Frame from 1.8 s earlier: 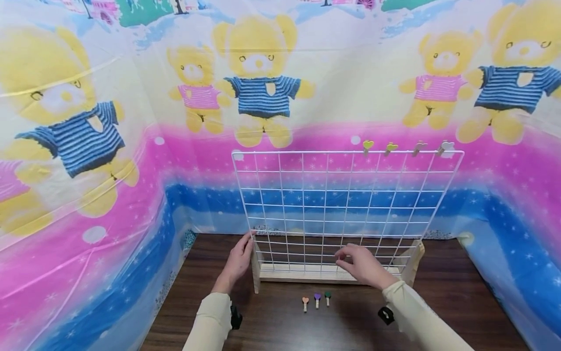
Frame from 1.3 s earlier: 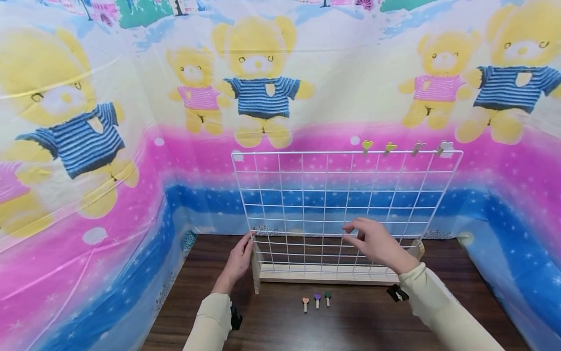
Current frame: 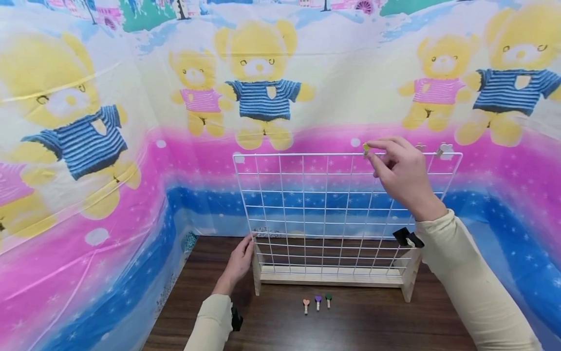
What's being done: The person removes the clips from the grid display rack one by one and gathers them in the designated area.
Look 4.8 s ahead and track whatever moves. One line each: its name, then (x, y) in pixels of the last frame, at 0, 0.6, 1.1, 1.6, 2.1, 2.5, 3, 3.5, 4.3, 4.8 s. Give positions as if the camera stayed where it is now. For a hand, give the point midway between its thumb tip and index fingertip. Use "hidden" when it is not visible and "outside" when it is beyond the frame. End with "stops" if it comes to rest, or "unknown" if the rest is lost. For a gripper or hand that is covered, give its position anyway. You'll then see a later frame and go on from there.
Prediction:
yellow-green heart clip: (366, 148) (368, 148) (367, 150) (367, 150) (363, 160) (359, 188) (355, 221) (355, 249) (347, 283) (343, 292)
right hand: (356, 152) (352, 146) (352, 149) (353, 150) (350, 159) (347, 186) (344, 217) (343, 243) (337, 275) (333, 284)

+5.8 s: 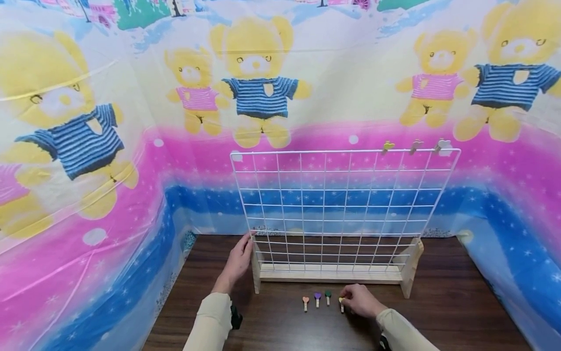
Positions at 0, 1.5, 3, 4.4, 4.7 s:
right hand: (333, 295) (334, 289) (369, 208) (371, 146) (372, 147)

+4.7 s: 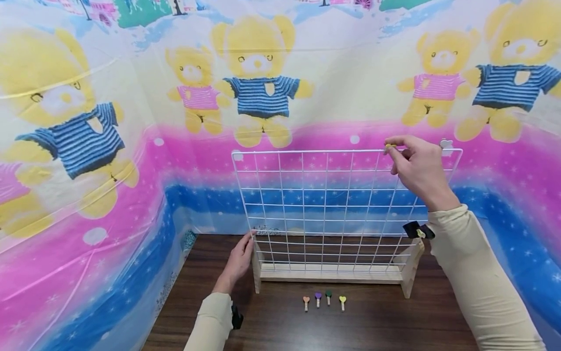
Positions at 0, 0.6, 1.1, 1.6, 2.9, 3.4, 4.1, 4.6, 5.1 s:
yellow heart clip: (389, 148) (392, 148) (385, 182) (377, 215) (359, 285) (358, 296) (357, 301) stops
right hand: (374, 147) (378, 148) (371, 180) (363, 212) (347, 277) (346, 289) (346, 295) stops

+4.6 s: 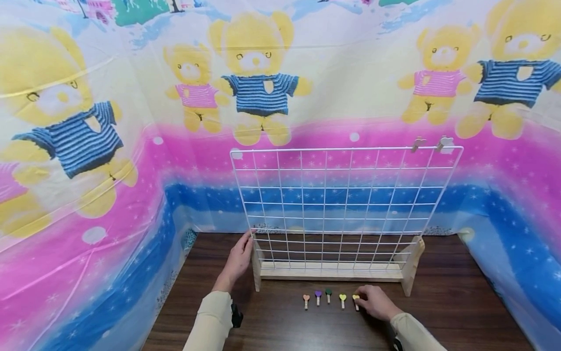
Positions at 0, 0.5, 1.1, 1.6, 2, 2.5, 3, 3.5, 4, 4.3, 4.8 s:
right hand: (345, 293) (346, 292) (350, 288) (360, 261) (374, 238) (397, 187) (406, 150) (403, 139) stops

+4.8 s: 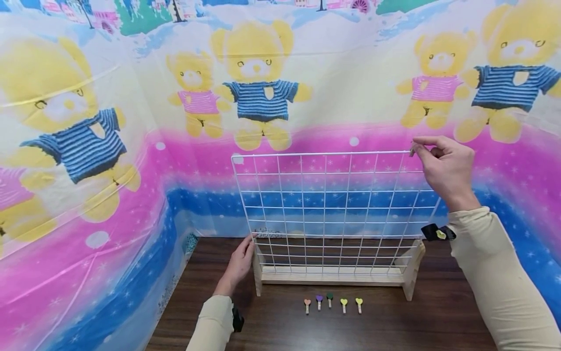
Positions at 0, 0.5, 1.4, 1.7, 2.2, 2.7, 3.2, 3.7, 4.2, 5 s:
pink heart clip: (414, 149) (414, 149) (408, 168) (408, 184) (397, 218) (385, 250) (376, 276) (372, 290) (371, 295) (370, 299)
right hand: (400, 143) (402, 143) (398, 166) (395, 183) (384, 214) (371, 243) (363, 267) (360, 281) (359, 287) (360, 291)

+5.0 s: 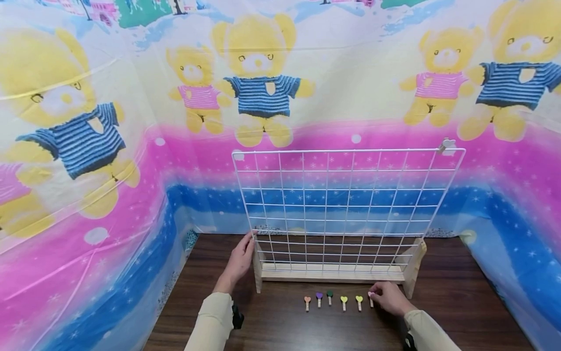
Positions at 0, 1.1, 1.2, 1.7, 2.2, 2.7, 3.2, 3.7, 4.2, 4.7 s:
white heart clip: (446, 144) (446, 144) (446, 144) (446, 144) (446, 144) (446, 145) (445, 145) (443, 144) (447, 139) (440, 161)
right hand: (360, 289) (370, 265) (373, 258) (400, 217) (429, 170) (435, 140) (430, 140) (427, 141) (431, 136) (424, 158)

